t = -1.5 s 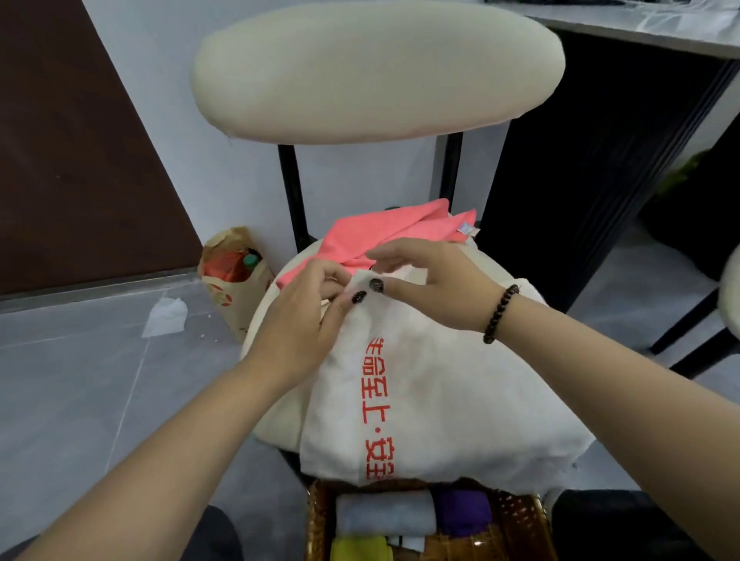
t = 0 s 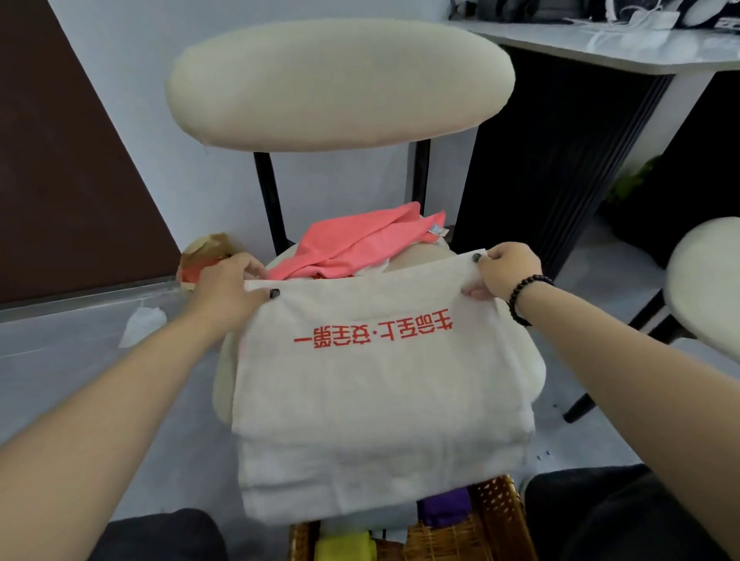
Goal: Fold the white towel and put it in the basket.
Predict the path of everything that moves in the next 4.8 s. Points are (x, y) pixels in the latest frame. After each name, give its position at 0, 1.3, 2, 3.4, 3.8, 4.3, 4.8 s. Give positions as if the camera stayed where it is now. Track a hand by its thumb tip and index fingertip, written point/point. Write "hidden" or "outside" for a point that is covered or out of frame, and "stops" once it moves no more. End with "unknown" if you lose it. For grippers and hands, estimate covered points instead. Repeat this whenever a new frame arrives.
white towel with red lettering: (384, 387) (394, 383) (381, 349) (369, 346) (380, 349) (380, 334) (382, 326)
left hand: (277, 288)/(268, 278) (289, 331)/(261, 330) (263, 246)/(251, 236) (281, 469)/(345, 381) (278, 445)/(321, 413) (252, 410)/(274, 416) (234, 298)/(248, 317)
right hand: (482, 255)/(477, 266) (442, 308)/(456, 292) (440, 233)/(447, 222) (489, 379)/(484, 323) (468, 431)/(444, 378) (550, 365)/(536, 359) (524, 291)/(516, 277)

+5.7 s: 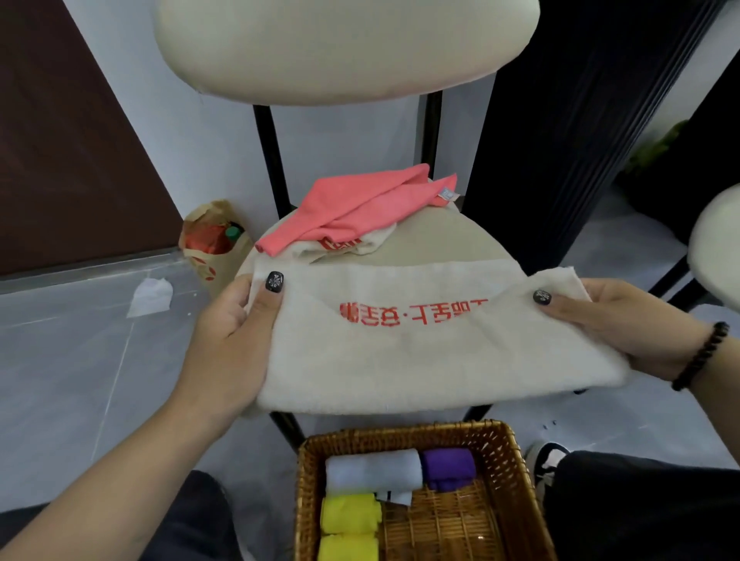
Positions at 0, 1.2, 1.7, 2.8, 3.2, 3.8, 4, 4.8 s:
white towel with red lettering: (422, 341) (406, 341) (395, 338) (408, 326) (417, 296) (425, 298) (422, 301) (435, 296)
left hand: (275, 273)/(298, 279) (287, 270)/(267, 272) (360, 320)/(353, 274) (320, 321)/(307, 303) (360, 316)/(338, 278) (361, 321)/(371, 278) (364, 318)/(361, 270) (375, 318)/(360, 259)
right hand: (531, 301)/(519, 314) (511, 271)/(535, 301) (412, 320)/(408, 279) (491, 243)/(495, 220) (414, 168)/(412, 132) (432, 219)/(456, 203) (407, 243)/(416, 217) (488, 424)/(450, 366)

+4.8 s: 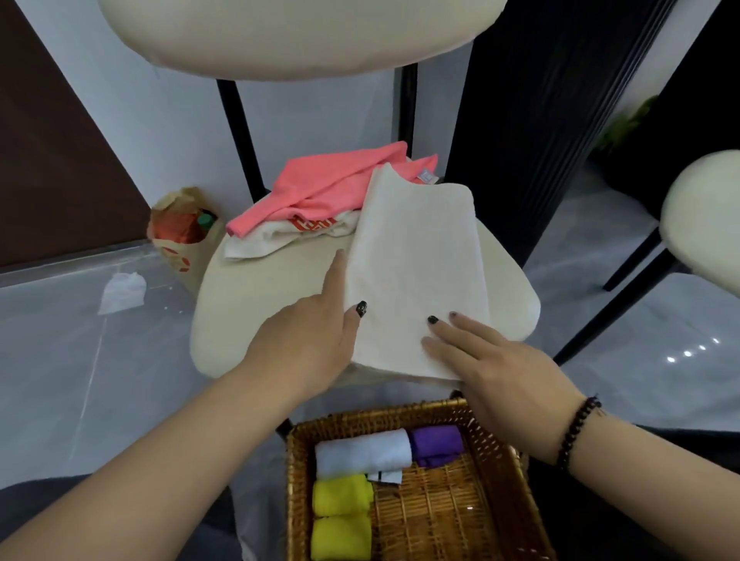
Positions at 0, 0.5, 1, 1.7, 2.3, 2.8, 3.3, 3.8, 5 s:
white towel with red lettering: (416, 275) (434, 269) (437, 268) (432, 255) (433, 259) (431, 263) (428, 261) (425, 264) (418, 276)
left hand: (356, 299)/(338, 239) (397, 362)/(412, 326) (376, 345)/(406, 331) (380, 303)/(405, 301) (380, 329)/(390, 303) (395, 335)/(395, 317) (398, 306)/(393, 309) (393, 295)/(377, 298) (385, 287)/(380, 298)
right hand: (472, 400)/(433, 344) (492, 372)/(472, 340) (514, 377)/(499, 365) (486, 312)/(467, 310) (483, 346)/(475, 322) (500, 336)/(484, 323) (497, 326)/(483, 315) (475, 300)/(475, 306) (465, 297)/(456, 308)

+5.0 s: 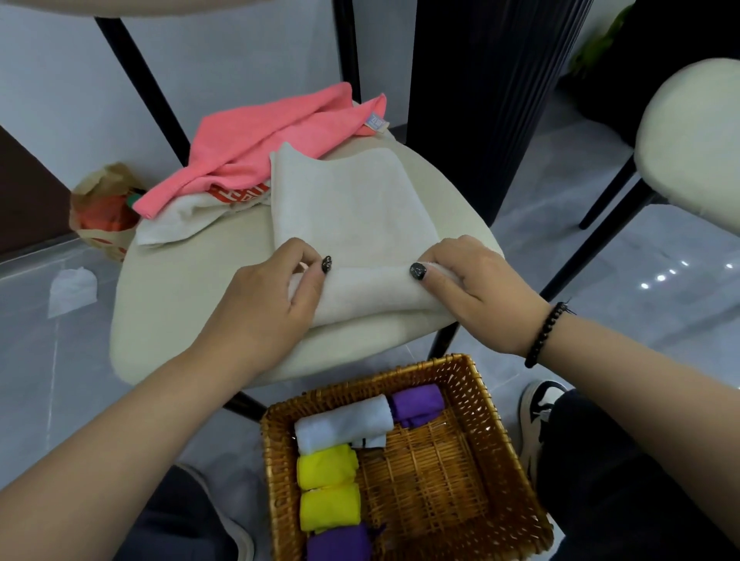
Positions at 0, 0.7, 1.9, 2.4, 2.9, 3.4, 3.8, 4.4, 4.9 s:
white towel with red lettering: (361, 245) (358, 240) (344, 249) (335, 255) (332, 257) (332, 262) (334, 266) (340, 273) (347, 274)
left hand: (323, 263)/(319, 276) (344, 301)/(336, 271) (341, 308)/(310, 276) (346, 301)/(327, 278) (334, 309)/(330, 273) (350, 319)/(328, 284) (338, 328)/(311, 289) (347, 324)/(313, 290) (347, 320)/(319, 284)
right hand: (416, 264)/(410, 276) (390, 282)/(405, 260) (381, 285)/(365, 261) (367, 303)/(361, 272) (364, 312)/(359, 260) (370, 313)/(350, 262) (366, 314)/(338, 281) (355, 315)/(352, 276) (360, 329)/(363, 282)

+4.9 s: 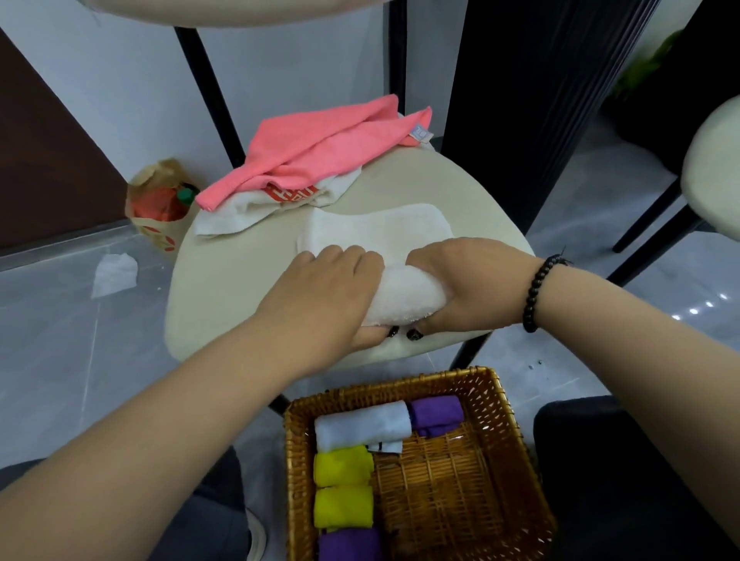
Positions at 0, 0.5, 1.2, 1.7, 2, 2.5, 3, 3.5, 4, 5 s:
white towel with red lettering: (391, 275) (390, 283) (380, 290) (388, 292) (395, 297) (394, 289) (388, 276) (368, 247) (371, 243) (394, 462)
left hand: (389, 319)/(364, 283) (395, 326)/(373, 268) (389, 344)/(375, 300) (396, 334)/(377, 295) (399, 329)/(375, 286) (396, 320)/(367, 283) (393, 298)/(366, 263) (365, 260)/(322, 200) (376, 272)/(336, 198) (394, 491)/(412, 429)
right hand: (400, 329)/(404, 285) (397, 324)/(405, 278) (414, 325)/(418, 281) (436, 322)/(422, 289) (428, 319)/(412, 277) (433, 318)/(404, 262) (421, 300)/(393, 250) (386, 274)/(402, 246) (373, 295)/(395, 270) (424, 463)/(405, 408)

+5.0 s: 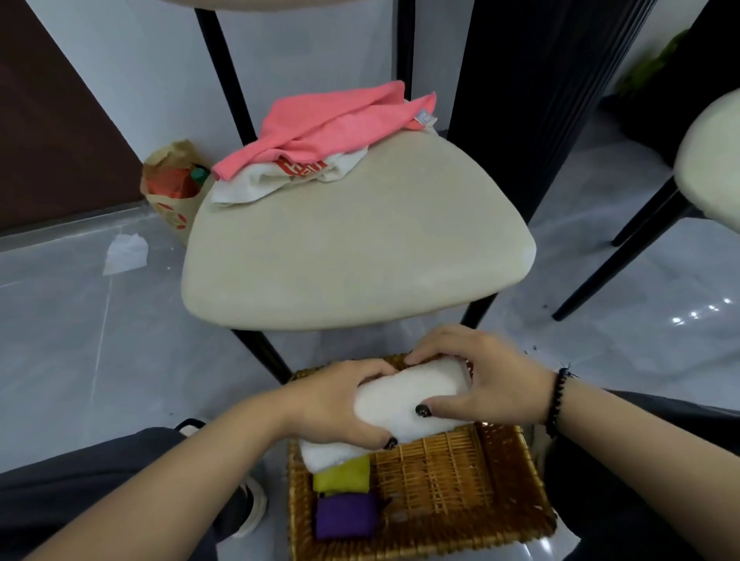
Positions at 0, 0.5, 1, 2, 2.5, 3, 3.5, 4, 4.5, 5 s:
white towel with red lettering: (391, 411) (412, 446) (413, 434) (425, 430) (421, 431) (421, 433) (420, 436) (419, 441) (434, 447) (428, 446)
rolled yellow cloth: (341, 437) (341, 437) (341, 437) (341, 437) (341, 437) (348, 437) (350, 453) (355, 468) (350, 461) (363, 502)
left hand: (390, 437)/(408, 385) (406, 468)/(414, 428) (398, 430)/(390, 430) (403, 433)/(401, 437) (373, 457)/(378, 455) (335, 448)/(339, 419) (343, 470)/(340, 447) (349, 494)/(345, 464) (348, 486)/(345, 447) (358, 531)/(359, 506)
right hand: (418, 408)/(402, 363) (438, 445)/(430, 425) (428, 419)/(446, 423) (443, 413)/(457, 419) (438, 412)/(453, 418) (438, 417)/(449, 422) (438, 419)/(453, 425) (437, 424)/(446, 426) (457, 437)/(470, 439) (451, 435)/(461, 438)

